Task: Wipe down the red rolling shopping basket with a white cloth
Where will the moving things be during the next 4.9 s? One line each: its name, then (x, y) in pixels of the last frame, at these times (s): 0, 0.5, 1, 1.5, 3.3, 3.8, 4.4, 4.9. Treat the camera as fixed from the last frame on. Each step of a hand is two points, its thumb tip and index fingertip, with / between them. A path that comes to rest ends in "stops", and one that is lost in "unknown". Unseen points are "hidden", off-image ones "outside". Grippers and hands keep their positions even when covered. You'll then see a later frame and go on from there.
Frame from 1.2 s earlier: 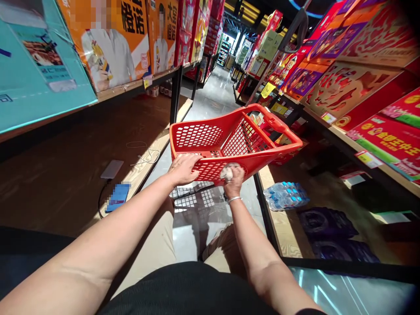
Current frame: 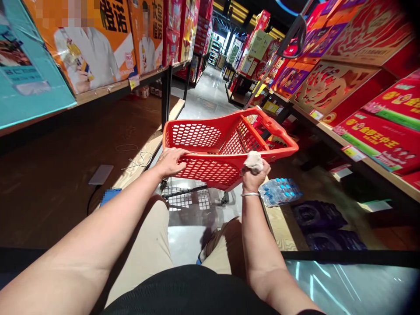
red rolling shopping basket: (220, 149) (219, 151) (212, 149) (209, 147) (206, 144) (205, 142) (202, 143) (200, 142)
white cloth: (254, 162) (251, 165) (241, 164) (208, 154) (232, 169) (230, 162) (229, 145) (274, 148)
left hand: (185, 164)/(189, 155) (180, 152)/(180, 152) (174, 150)/(172, 152) (172, 147)/(169, 152) (202, 153)/(207, 145) (201, 154)/(205, 146) (215, 159)/(222, 145) (217, 159)/(218, 147)
right hand: (244, 163)/(252, 157) (246, 167)/(250, 159) (241, 166)/(241, 159) (213, 154)/(211, 152) (233, 168)/(232, 162) (231, 167)/(230, 160) (223, 148)/(220, 146) (274, 151)/(276, 143)

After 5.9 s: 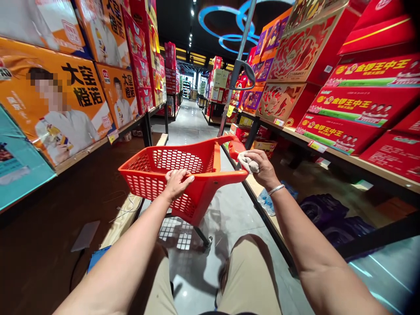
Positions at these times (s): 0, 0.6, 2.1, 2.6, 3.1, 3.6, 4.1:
red rolling shopping basket: (180, 175) (187, 177) (179, 177) (176, 178) (181, 179) (184, 181) (194, 184)
white cloth: (248, 162) (237, 174) (230, 150) (228, 151) (226, 153) (245, 168) hidden
left hand: (192, 177)/(190, 179) (208, 184)/(206, 182) (206, 190)/(201, 187) (207, 191)/(201, 187) (205, 190)/(201, 185) (201, 191)/(198, 185) (196, 192)/(194, 188)
right hand: (247, 164)/(243, 157) (238, 177)/(233, 171) (229, 159)/(228, 151) unknown

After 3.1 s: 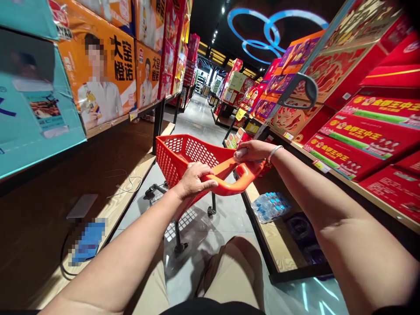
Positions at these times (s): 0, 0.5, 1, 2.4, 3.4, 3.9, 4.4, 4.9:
red rolling shopping basket: (197, 169) (200, 171) (211, 175) (217, 174) (214, 172) (215, 171) (213, 174) (210, 172)
white cloth: (240, 153) (260, 171) hidden hidden (232, 170) (258, 175) (230, 152) (256, 170)
left hand: (220, 183)/(213, 178) (216, 183)/(210, 178) (215, 183)/(208, 180) (216, 189)/(220, 180) (218, 166)/(220, 154) (219, 167)/(217, 155) (220, 169)/(219, 156) (216, 167)/(215, 154)
right hand: (241, 160)/(237, 155) (256, 178)/(256, 168) unknown

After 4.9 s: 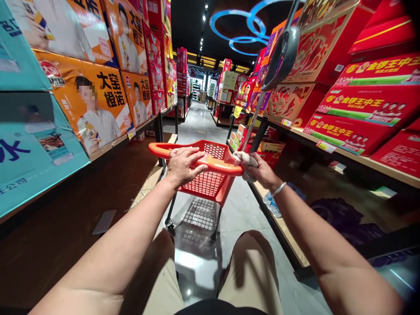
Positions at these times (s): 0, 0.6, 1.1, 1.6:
white cloth: (245, 163) (266, 115) (294, 60) (304, 46)
right hand: (243, 167)/(243, 160) (266, 109)/(271, 109) (289, 60)/(298, 57) (238, 56)/(244, 69)

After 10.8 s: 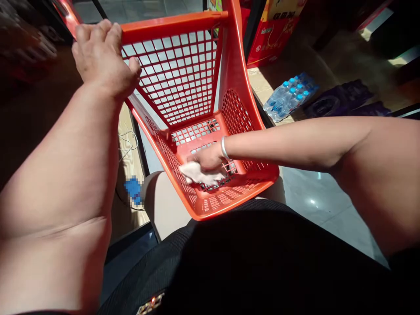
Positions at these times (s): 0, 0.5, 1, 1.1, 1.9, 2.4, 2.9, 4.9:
red rolling shopping basket: (200, 127) (202, 139) (197, 140) (198, 140) (198, 142) (191, 128) (181, 122) (205, 84)
white cloth: hidden (183, 169) (125, 45) (140, 59) (129, 95) (120, 123) (147, 127) (205, 61)
left hand: (140, 55)/(122, 30) (126, 58)/(114, 32) (109, 48)/(113, 35) (114, 52)/(113, 37) (111, 53)/(102, 39) (86, 44)/(88, 59) (88, 90)/(63, 77) (153, 104)/(104, 35)

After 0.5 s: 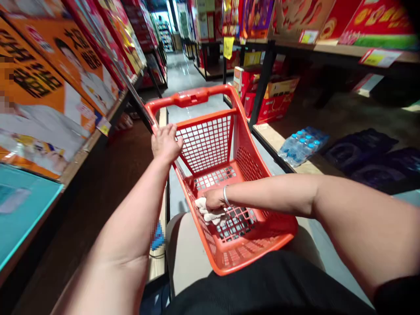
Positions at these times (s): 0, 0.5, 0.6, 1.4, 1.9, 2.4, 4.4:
red rolling shopping basket: (223, 184) (219, 185) (220, 185) (220, 186) (215, 175) (208, 171) (228, 153)
white cloth: (207, 210) (182, 130) (187, 133) (178, 155) (171, 174) (187, 176) (228, 143)
left hand: (181, 136)/(177, 124) (174, 133)/(176, 126) (176, 134)/(176, 126) (174, 134)/(170, 127) (165, 133)/(161, 137) (161, 157)/(149, 149) (196, 165)/(181, 138)
right hand: (196, 209)/(197, 202) (191, 138)/(179, 128) (194, 145)/(185, 141) unknown

